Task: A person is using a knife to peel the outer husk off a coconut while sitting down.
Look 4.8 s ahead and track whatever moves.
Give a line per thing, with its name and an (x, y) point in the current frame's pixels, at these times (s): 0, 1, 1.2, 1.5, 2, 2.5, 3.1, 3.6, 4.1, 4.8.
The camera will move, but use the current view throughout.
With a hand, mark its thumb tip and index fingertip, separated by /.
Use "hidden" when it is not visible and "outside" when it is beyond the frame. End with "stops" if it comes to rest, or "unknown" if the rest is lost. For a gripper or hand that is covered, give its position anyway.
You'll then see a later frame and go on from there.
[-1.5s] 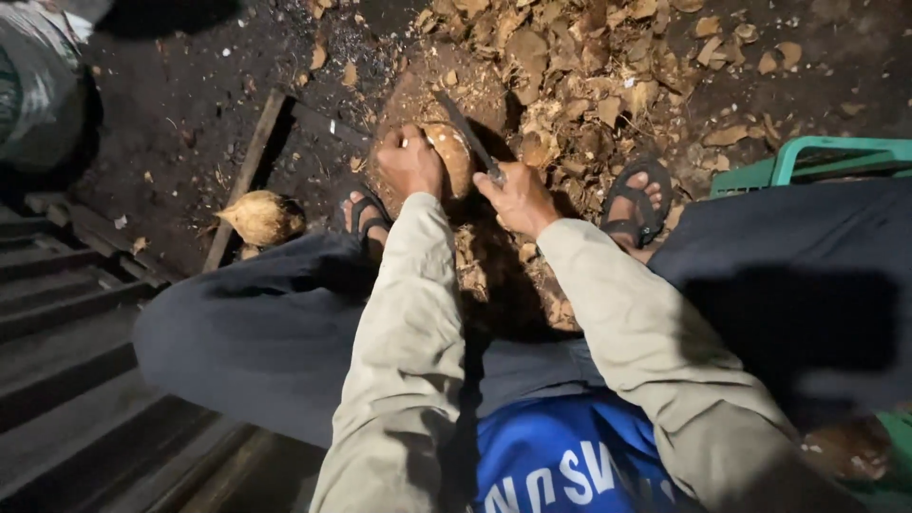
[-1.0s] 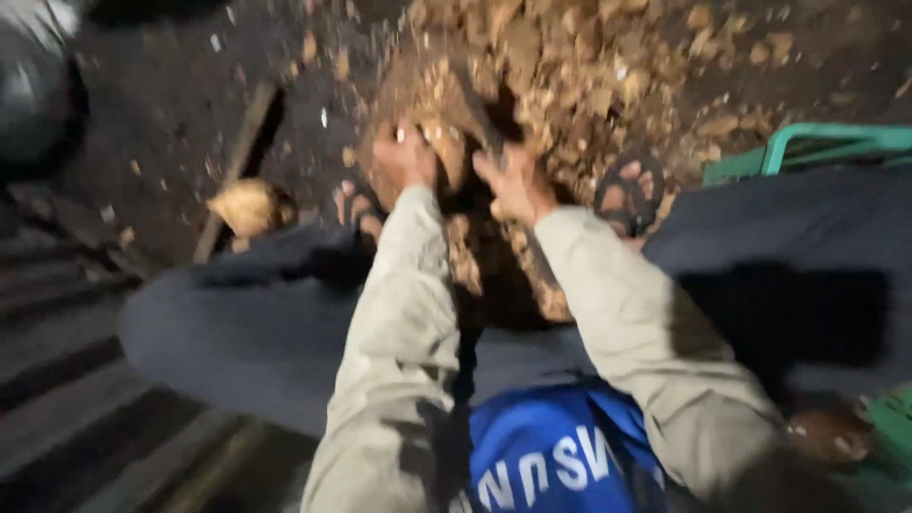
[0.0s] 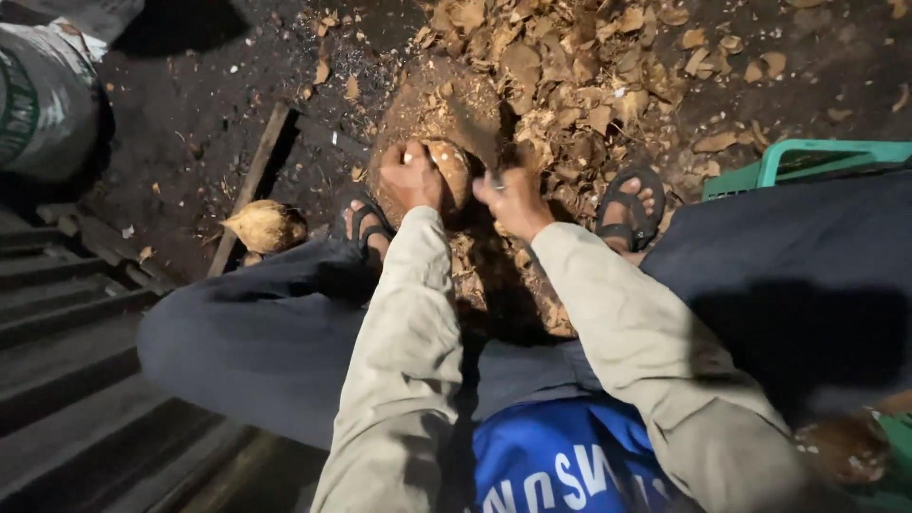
long dark knife: (484, 147) (501, 163) (504, 166) (510, 172) (506, 166) (495, 143) (487, 158) (491, 163) (494, 152) (499, 147)
left hand: (412, 142)/(411, 144) (425, 153)/(406, 162) (437, 151)/(398, 169) (444, 156)/(410, 165) (444, 144)/(410, 150) (421, 136)/(422, 147) (419, 139)/(421, 151) (421, 134)/(421, 148) (435, 138)/(403, 156) (451, 172)/(422, 146)

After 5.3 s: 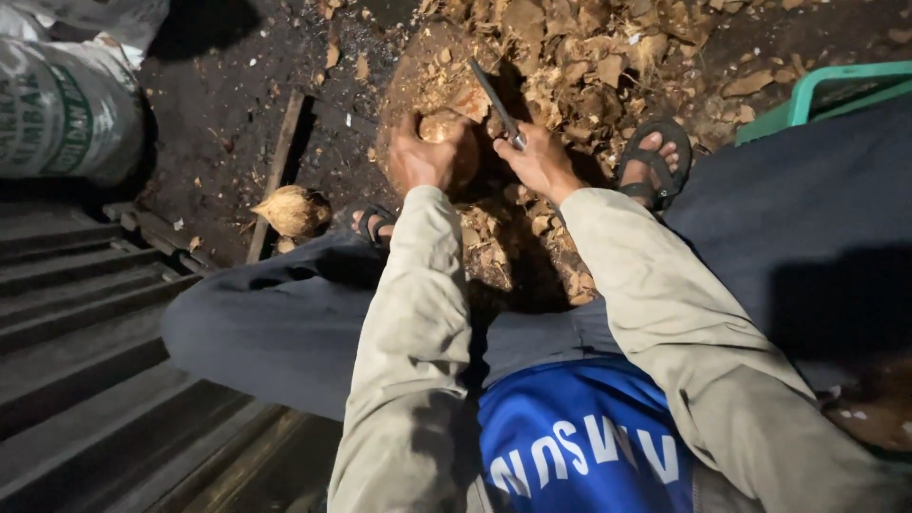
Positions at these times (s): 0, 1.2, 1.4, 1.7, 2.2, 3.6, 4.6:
long dark knife: (500, 113) (481, 117) (482, 97) (482, 108) (490, 133) (473, 117) (510, 119)
left hand: (466, 135)/(424, 121) (418, 103)/(411, 116) (420, 104)/(413, 115) (412, 103)/(409, 118) (405, 107)/(406, 122) (415, 112)/(418, 128) (422, 115)/(412, 123)
right hand: (493, 152)/(510, 161) (477, 152)/(498, 167) (477, 149)/(491, 166) (483, 146)/(502, 163) (490, 155)/(508, 170) (486, 152)/(497, 166) (513, 155)/(522, 168)

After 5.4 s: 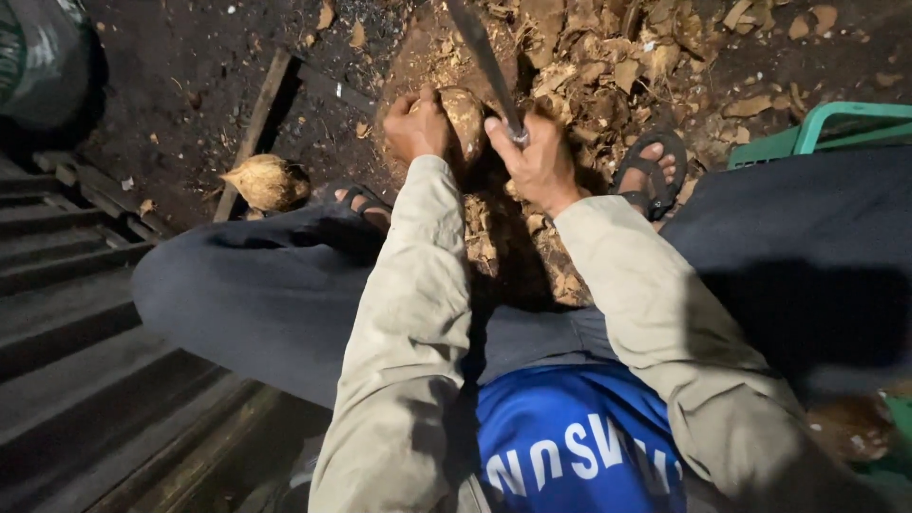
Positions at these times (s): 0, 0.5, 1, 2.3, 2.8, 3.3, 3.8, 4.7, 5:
long dark knife: (494, 78) (491, 79) (495, 111) (522, 82) (525, 77) (507, 95) (508, 115) (495, 88) (482, 112)
left hand: (426, 88)/(430, 98) (426, 89)/(430, 97) (427, 91)/(422, 104) (435, 86)/(433, 84) (438, 89)/(439, 87) (434, 90)/(427, 91) (453, 95)/(414, 99) (427, 88)/(426, 90) (432, 92)/(427, 91)
right hand: (490, 128)/(514, 153) (490, 122)/(509, 144) (492, 147)/(516, 142) (508, 126)/(527, 152) (507, 129)/(516, 151) (494, 142)/(506, 164) (504, 154)/(520, 168) (494, 133)/(511, 154) (487, 140)/(501, 158)

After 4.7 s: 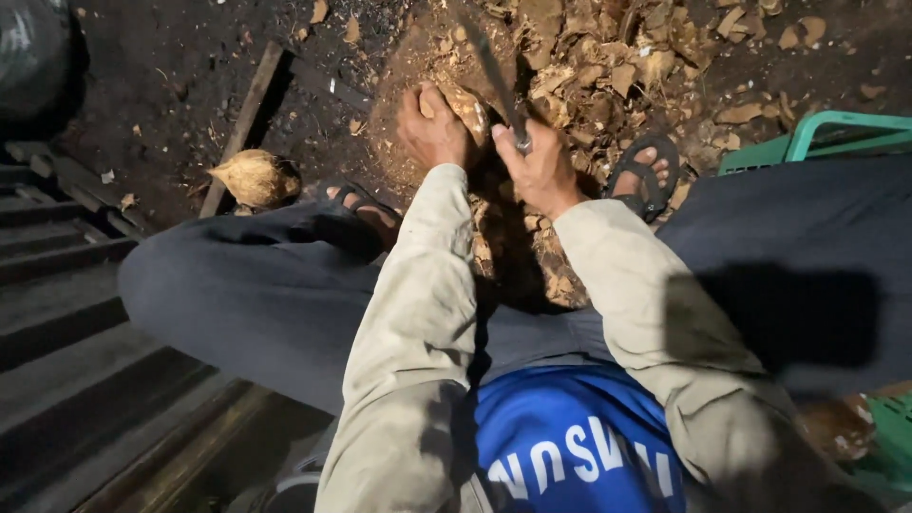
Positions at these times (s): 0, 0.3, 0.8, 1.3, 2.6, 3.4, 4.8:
long dark knife: (499, 88) (484, 113) (488, 104) (503, 128) (516, 84) (494, 127) (503, 87)
left hand: (429, 87)/(427, 89) (434, 91)/(428, 90) (440, 96)/(426, 90) (443, 102)/(424, 92) (443, 91)/(420, 92) (450, 87)/(416, 94) (442, 64)/(411, 71)
right hand: (497, 134)/(512, 156) (489, 141)/(502, 160) (493, 139)/(511, 160) (503, 157)/(514, 170) (496, 130)/(506, 148) (496, 162)/(508, 178) (491, 124)/(512, 146)

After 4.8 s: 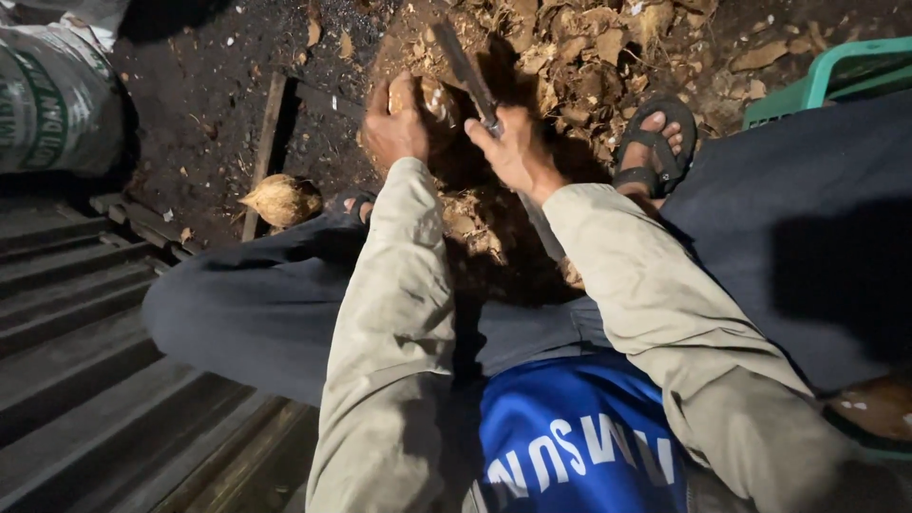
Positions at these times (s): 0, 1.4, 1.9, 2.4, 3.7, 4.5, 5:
brown partly shelled coconut: (422, 113) (392, 137) (403, 130) (407, 130) (426, 153) (414, 147) (401, 148)
long dark knife: (472, 83) (509, 69) (447, 105) (444, 106) (483, 104) (432, 129) (457, 123)
left hand: (406, 71)/(386, 81) (392, 103)/(363, 104) (356, 112)/(374, 116) (359, 110)/(374, 114) (401, 128)/(399, 117) (379, 123)/(385, 131) (368, 116)/(370, 129)
right hand: (466, 122)/(491, 141) (498, 120)/(513, 137) (461, 148)/(475, 159) (453, 150)/(473, 163) (485, 147)/(506, 159) (452, 169)/(470, 179) (469, 160)/(489, 171)

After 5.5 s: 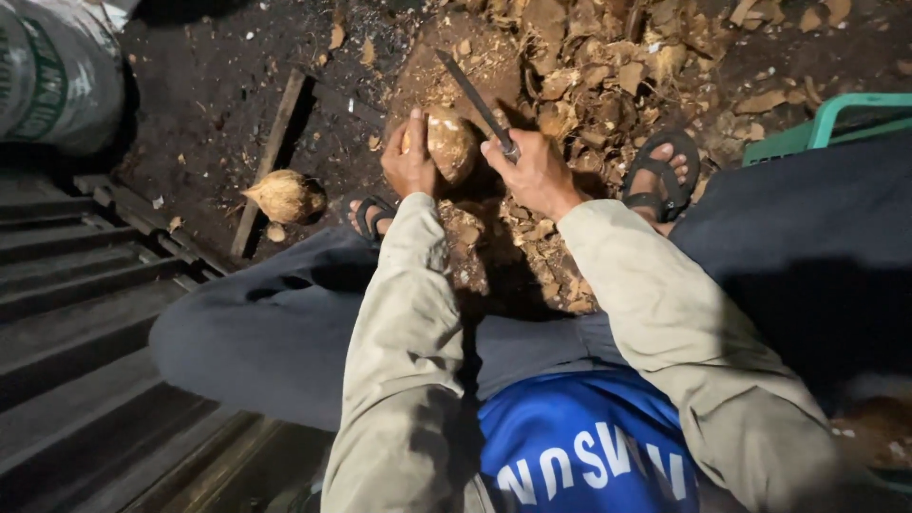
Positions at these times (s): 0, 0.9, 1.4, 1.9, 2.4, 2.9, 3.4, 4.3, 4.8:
long dark knife: (480, 107) (483, 107) (498, 132) (497, 90) (495, 96) (472, 113) (485, 135) (488, 99) (499, 126)
left hand: (419, 113)/(412, 119) (433, 113)/(430, 113) (431, 113)/(427, 113) (438, 112)/(430, 112) (429, 109)/(423, 110) (415, 109)/(415, 117) (404, 111)/(410, 120) (406, 106)/(401, 115) (455, 137)/(403, 123)
right hand: (484, 155)/(499, 172) (489, 152)/(509, 171) (497, 171)/(517, 190) (496, 145)/(512, 167) (492, 145)/(505, 167) (477, 161)/(495, 176) (485, 173)/(500, 190) (480, 149)/(496, 166) (503, 176)/(526, 188)

